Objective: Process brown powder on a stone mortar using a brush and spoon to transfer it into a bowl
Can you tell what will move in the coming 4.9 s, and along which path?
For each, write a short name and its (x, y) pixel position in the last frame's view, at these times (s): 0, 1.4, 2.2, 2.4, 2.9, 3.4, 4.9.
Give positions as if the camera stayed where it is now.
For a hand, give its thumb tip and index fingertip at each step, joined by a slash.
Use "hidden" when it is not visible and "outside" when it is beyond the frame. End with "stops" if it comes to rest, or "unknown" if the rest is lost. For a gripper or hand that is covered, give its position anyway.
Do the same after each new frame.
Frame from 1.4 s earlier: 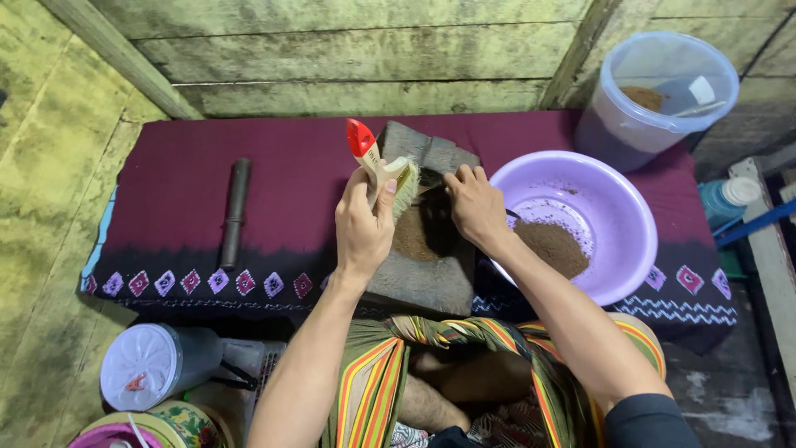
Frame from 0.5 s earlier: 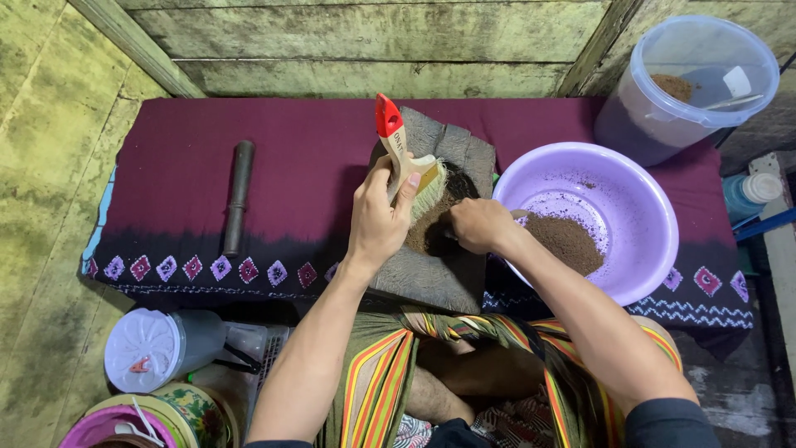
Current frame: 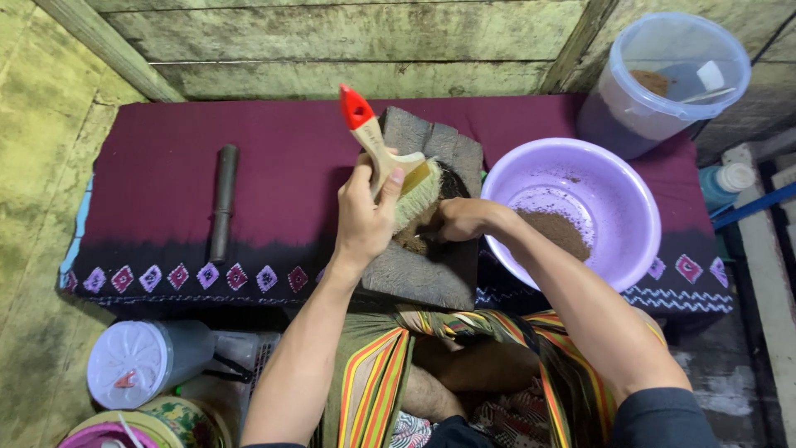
wooden paintbrush with red tip: (387, 161) (574, 203) (635, 192) (579, 177) (459, 160) (398, 169) (390, 159)
metal spoon: (442, 224) (595, 234) (659, 229) (639, 211) (543, 186) (465, 187) (440, 180)
left hand: (400, 169)/(397, 158) (590, 220)/(571, 198) (668, 225)/(639, 184) (613, 203)/(579, 174) (485, 177)/(473, 156) (401, 172)/(409, 160) (392, 169)/(396, 153)
right hand: (445, 235)/(450, 237) (600, 235)/(600, 234) (660, 229)/(651, 224) (652, 205)/(646, 213) (538, 182)/(541, 176) (462, 175)/(460, 170) (442, 176)/(441, 173)

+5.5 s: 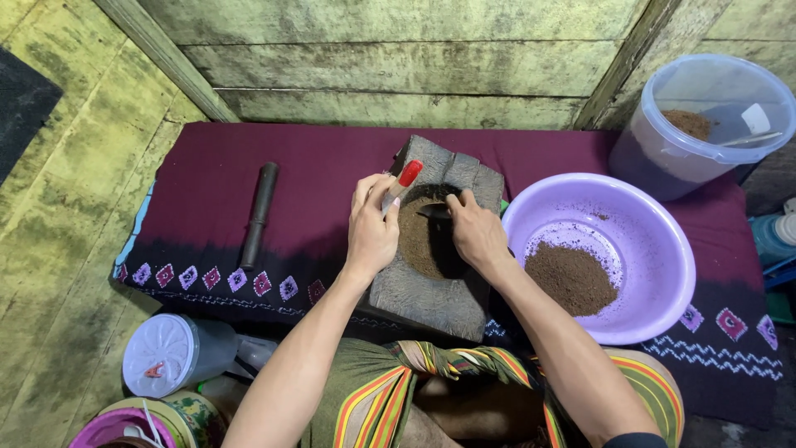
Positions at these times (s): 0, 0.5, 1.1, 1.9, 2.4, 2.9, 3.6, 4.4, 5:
metal spoon: (453, 217) (451, 217) (437, 246) (428, 242) (434, 219) (441, 232) (464, 237) (449, 230) (450, 231)
right hand: (454, 212)/(453, 207) (455, 216)/(451, 210) (446, 244)/(439, 233) (439, 243)/(429, 236) (443, 221)/(437, 209) (452, 234)/(445, 233) (465, 242)/(464, 233) (448, 237)/(450, 235) (444, 231)/(450, 231)

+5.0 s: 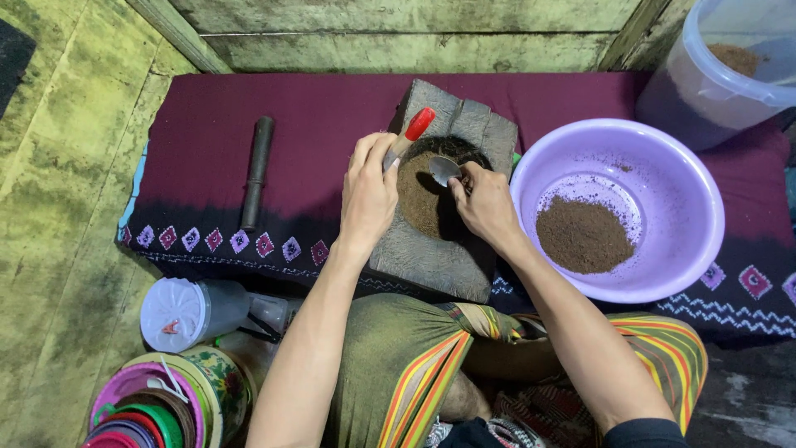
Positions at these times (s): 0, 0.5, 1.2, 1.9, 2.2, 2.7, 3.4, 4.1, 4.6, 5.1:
metal spoon: (459, 182) (457, 180) (453, 184) (473, 195) (471, 191) (473, 174) (488, 206) (489, 212) (467, 172) (475, 193)
right hand: (452, 181)/(459, 181) (451, 183)/(460, 181) (460, 179)/(457, 175) (479, 190)/(469, 185) (483, 186)/(478, 182) (475, 171)/(473, 164) (481, 198)/(475, 201) (482, 203)/(471, 203) (473, 168)/(465, 159) (480, 189)/(474, 181)

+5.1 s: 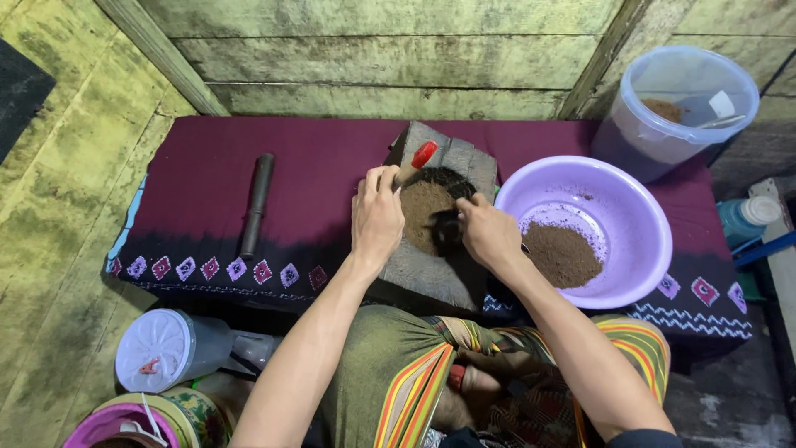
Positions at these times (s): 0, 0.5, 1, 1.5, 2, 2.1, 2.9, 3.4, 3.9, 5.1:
wooden paintbrush with red tip: (405, 172) (412, 170) (405, 172) (397, 169) (403, 170) (403, 170) (448, 187) (454, 184) (441, 173) (467, 177)
metal spoon: (463, 220) (472, 205) (475, 223) (470, 209) (477, 225) (476, 225) (482, 215) (537, 240) (475, 213) (504, 239)
left hand: (397, 190)/(401, 176) (397, 189)/(405, 174) (396, 188)/(399, 175) (392, 186)/(397, 171) (397, 186)/(401, 171) (397, 186)/(401, 171) (441, 190)/(458, 169) (457, 203)/(455, 185) (439, 194)/(429, 138) (568, 387)/(616, 351)
right hand: (467, 216)/(461, 210) (475, 203)/(472, 202) (474, 219)/(463, 220) (472, 205)/(469, 204) (473, 217)/(465, 214) (473, 216)/(465, 214) (498, 215)/(488, 204) (540, 244)/(542, 240) (492, 213)/(482, 206) (607, 412)/(633, 369)

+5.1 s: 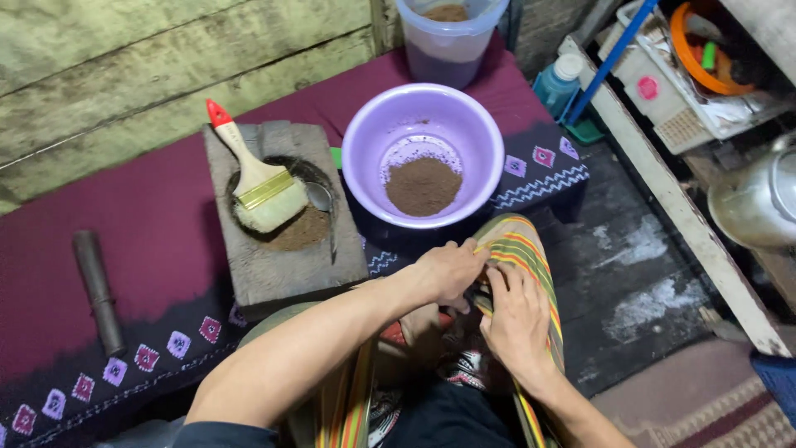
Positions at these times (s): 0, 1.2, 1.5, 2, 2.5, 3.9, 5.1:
left hand: (456, 308)/(477, 257) (499, 237)/(504, 218) (481, 286)/(485, 229) (480, 245)/(487, 235) (439, 289)/(479, 251) (463, 267)/(485, 216) (463, 241)/(469, 258)
right hand: (490, 312)/(491, 266) (525, 294)/(504, 263) (528, 287)/(513, 256) (496, 296)/(489, 285) (517, 306)/(486, 272) (519, 293)/(476, 241) (534, 322)/(494, 269)

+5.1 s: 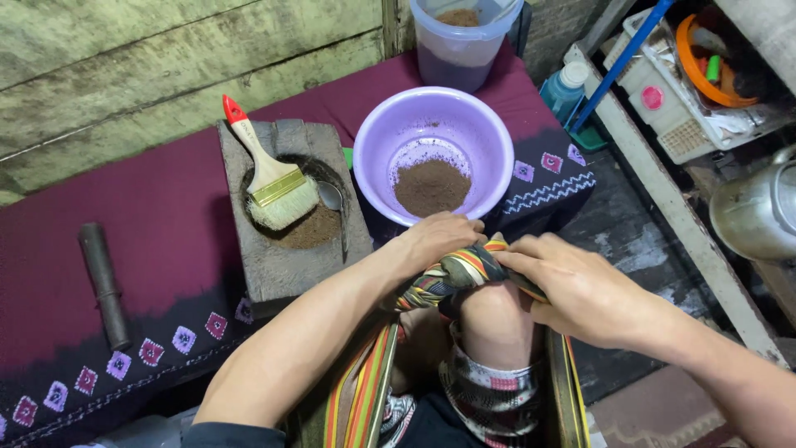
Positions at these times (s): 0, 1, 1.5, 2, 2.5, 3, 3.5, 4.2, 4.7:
left hand: (469, 235)/(475, 253) (454, 257)/(447, 255) (474, 251)/(487, 243) (469, 252)/(478, 230) (476, 272)/(475, 280) (471, 259)/(489, 257) (482, 262)/(489, 256) (468, 250)/(477, 258) (490, 245)/(493, 230)
right hand: (542, 312)/(503, 260) (491, 294)/(483, 265) (509, 284)/(495, 258) (523, 272)/(503, 245) (514, 269)/(488, 245) (503, 306)/(476, 243) (498, 290)/(473, 242) (515, 277)/(485, 254) (519, 271)/(486, 232)

